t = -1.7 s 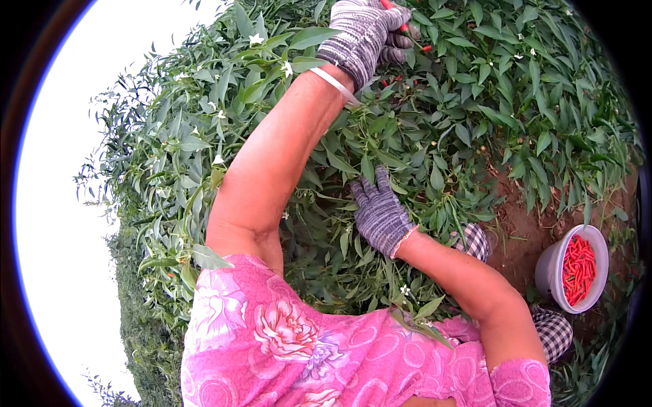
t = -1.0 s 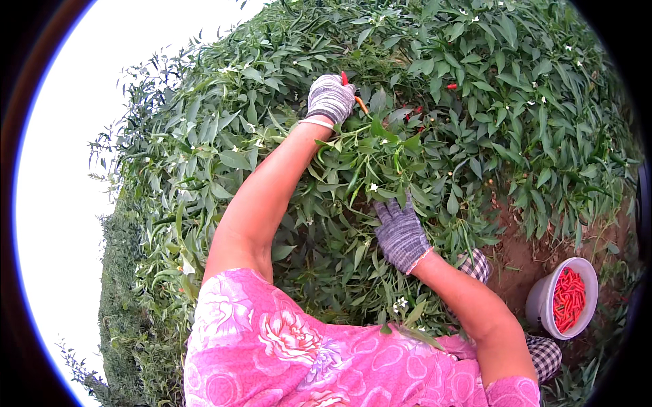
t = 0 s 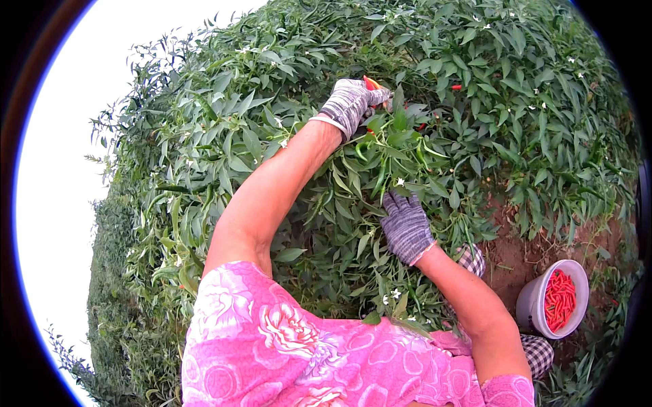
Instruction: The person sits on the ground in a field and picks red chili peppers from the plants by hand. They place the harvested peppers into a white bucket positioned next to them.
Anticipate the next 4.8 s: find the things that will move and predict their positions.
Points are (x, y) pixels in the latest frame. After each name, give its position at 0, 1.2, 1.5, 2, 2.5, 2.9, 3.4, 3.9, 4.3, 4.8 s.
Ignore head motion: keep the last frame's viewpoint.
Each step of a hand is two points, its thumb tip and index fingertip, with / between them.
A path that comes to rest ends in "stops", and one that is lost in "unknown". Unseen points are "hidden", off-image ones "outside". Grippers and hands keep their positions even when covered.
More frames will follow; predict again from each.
handful of red and orange chilies: (371, 84) (354, 122) (351, 111) (349, 113) (390, 52) (564, 215) (581, 253) (596, 280) (603, 277) (591, 285)
left hand: (390, 93)/(386, 101) (359, 140)/(364, 122) (360, 126)/(353, 120) (368, 127)/(359, 128) (421, 73)/(424, 80) (556, 236)/(545, 217) (563, 270)/(564, 255) (584, 285)/(584, 280) (601, 272)/(596, 273) (590, 277)/(585, 281)
right hand: (388, 225)/(389, 217) (387, 230)/(390, 222) (387, 230)/(390, 222) (388, 234)/(389, 223) (409, 220)/(403, 192) (562, 236)/(571, 214) (580, 262)/(586, 256) (594, 280)/(596, 277) (608, 282)/(609, 279) (597, 291)/(598, 287)

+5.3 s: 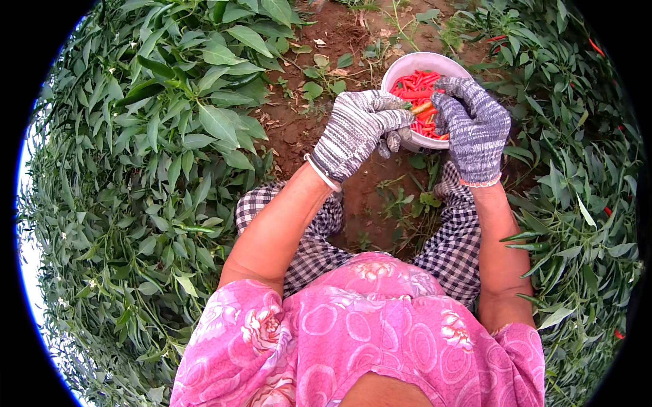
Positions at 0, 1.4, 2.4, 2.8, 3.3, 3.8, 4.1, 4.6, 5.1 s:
left hand: (407, 112)/(410, 113) (97, 213)/(93, 214) (92, 198)/(89, 191) (128, 193)/(128, 189) (139, 179)/(139, 177) (144, 176)/(145, 174) (122, 172)/(128, 171) (139, 171)/(139, 176) (132, 172)/(130, 173)
right hand: (441, 96)/(443, 88) (413, 162)/(411, 148) (141, 265)/(130, 253) (141, 263)/(131, 252) (149, 262)/(138, 250) (146, 262)/(139, 255) (145, 267)/(138, 261) (149, 260)/(139, 253) (151, 260)/(139, 253)

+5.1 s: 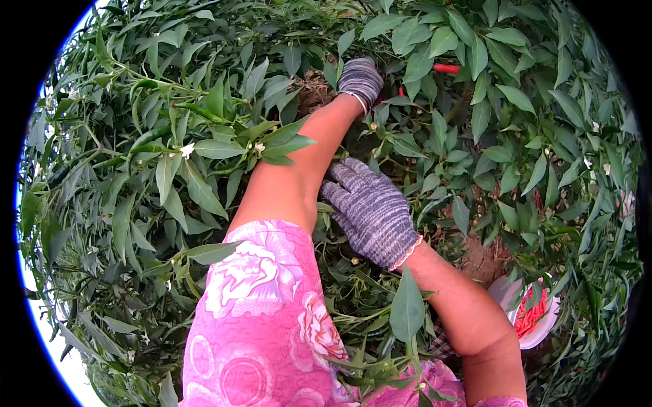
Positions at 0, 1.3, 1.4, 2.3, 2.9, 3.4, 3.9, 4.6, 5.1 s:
handful of red chilies: (380, 94) hidden hidden hidden hidden hidden hidden (401, 86) hidden
left hand: (379, 75)/(372, 70) (377, 71)/(368, 70) (375, 73)/(366, 72) (355, 77)/(351, 72) (384, 95)/(381, 90) (376, 93)/(375, 91) (395, 91)/(387, 84) (410, 92)/(397, 82) (395, 88)/(387, 87)
right hand: (342, 214)/(330, 183) (345, 209)/(340, 180) (347, 210)/(336, 179) (348, 213)/(332, 185) (351, 209)/(336, 184) (348, 213)/(332, 189) (355, 211)/(337, 186) (362, 211)/(344, 188) (352, 209)/(340, 185)

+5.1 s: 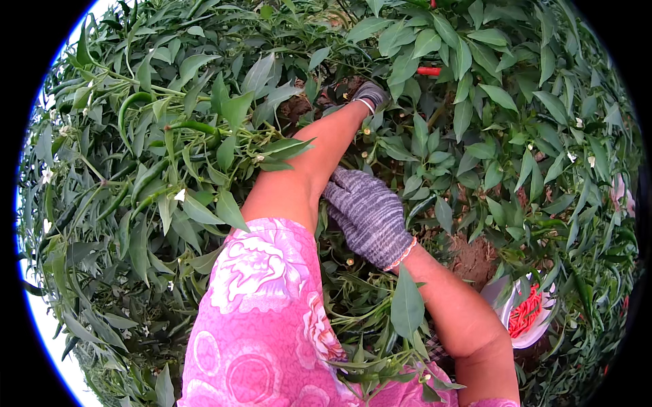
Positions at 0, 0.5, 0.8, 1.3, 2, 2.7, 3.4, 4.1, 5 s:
handful of red chilies: hidden hidden hidden (401, 108) (404, 62) (411, 150) (436, 278) hidden hidden
left hand: (387, 94)/(379, 93) (387, 99)/(379, 97) (387, 94)/(383, 97) (393, 98)/(396, 101) (392, 67)/(381, 72) (434, 130)/(437, 142) (441, 303)/(428, 269) (57, 326)/(51, 319) (60, 268)/(63, 250)
right hand: (341, 208)/(329, 184) (339, 213)/(326, 185) (343, 214)/(326, 191) (351, 216)/(338, 188) (368, 231)/(357, 197) (370, 237)/(351, 202) (206, 388)/(193, 374) outside/(205, 402) (200, 398)/(196, 389)

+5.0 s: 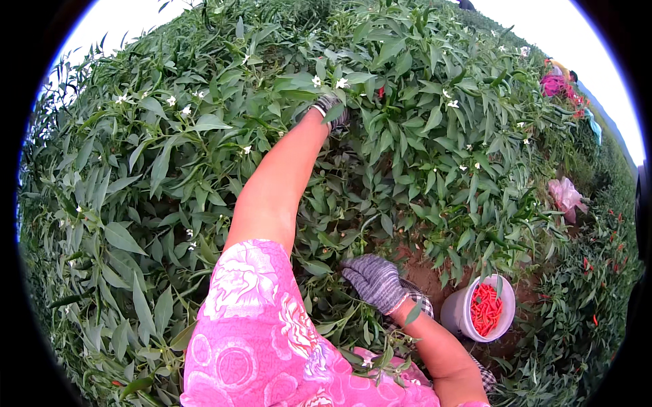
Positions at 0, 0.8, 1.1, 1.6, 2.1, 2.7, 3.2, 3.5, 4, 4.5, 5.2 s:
white plastic bucket of red chilies: (481, 309) (481, 309) (481, 309) (481, 309) (481, 309) (481, 309) (481, 309) (481, 309) (497, 298) (501, 285) (521, 320)
single red chili: hidden hidden hidden (390, 75) (557, 294) hidden hidden hidden hidden hidden hidden
left hand: (343, 75)/(361, 79) (333, 94)/(324, 97) (340, 94)/(325, 90) (401, 64)/(401, 69) (552, 297)/(551, 288) (588, 317)/(585, 312) (553, 287)/(548, 282) (488, 285)/(475, 276) (499, 270)/(496, 266) (494, 273)/(489, 265) unknown
right hand: (347, 274)/(348, 266) (359, 270)/(359, 263) (356, 274)/(357, 267) (392, 266)/(395, 253) (481, 338)/(483, 330) (482, 380)/(483, 373) (490, 406)/(501, 397) (475, 402)/(487, 393) (494, 341)/(500, 336) (483, 386)/(492, 379) outside

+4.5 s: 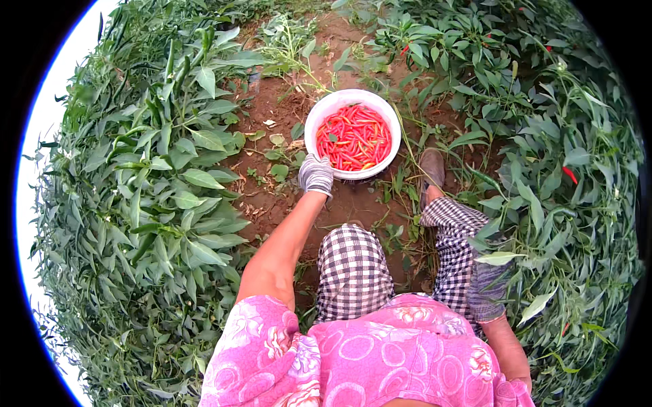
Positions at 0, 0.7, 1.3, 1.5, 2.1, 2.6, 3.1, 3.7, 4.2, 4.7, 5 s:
small bunch of red chilies: hidden hidden hidden hidden (563, 347) (571, 322) (576, 299) (587, 263) (590, 275) (592, 285) (592, 289)
left hand: (322, 154)/(312, 155) (623, 304)/(629, 284) (579, 258)/(578, 250) (572, 257)/(571, 246) (574, 252)/(575, 241) (562, 240)/(561, 231) (554, 235)/(562, 227) (544, 229)/(556, 222) (530, 220)/(542, 213) (542, 241)/(546, 233) (543, 246)/(552, 240)
right hand: (465, 253)/(465, 233) (552, 351)/(554, 344) (579, 295)/(581, 294) (576, 290)/(577, 287) (566, 337)/(572, 331) (572, 274)/(568, 283) (569, 293)/(569, 297) (583, 257)/(580, 257) (584, 274)/(588, 268) (591, 289)/(597, 284) (584, 285)/(587, 283)

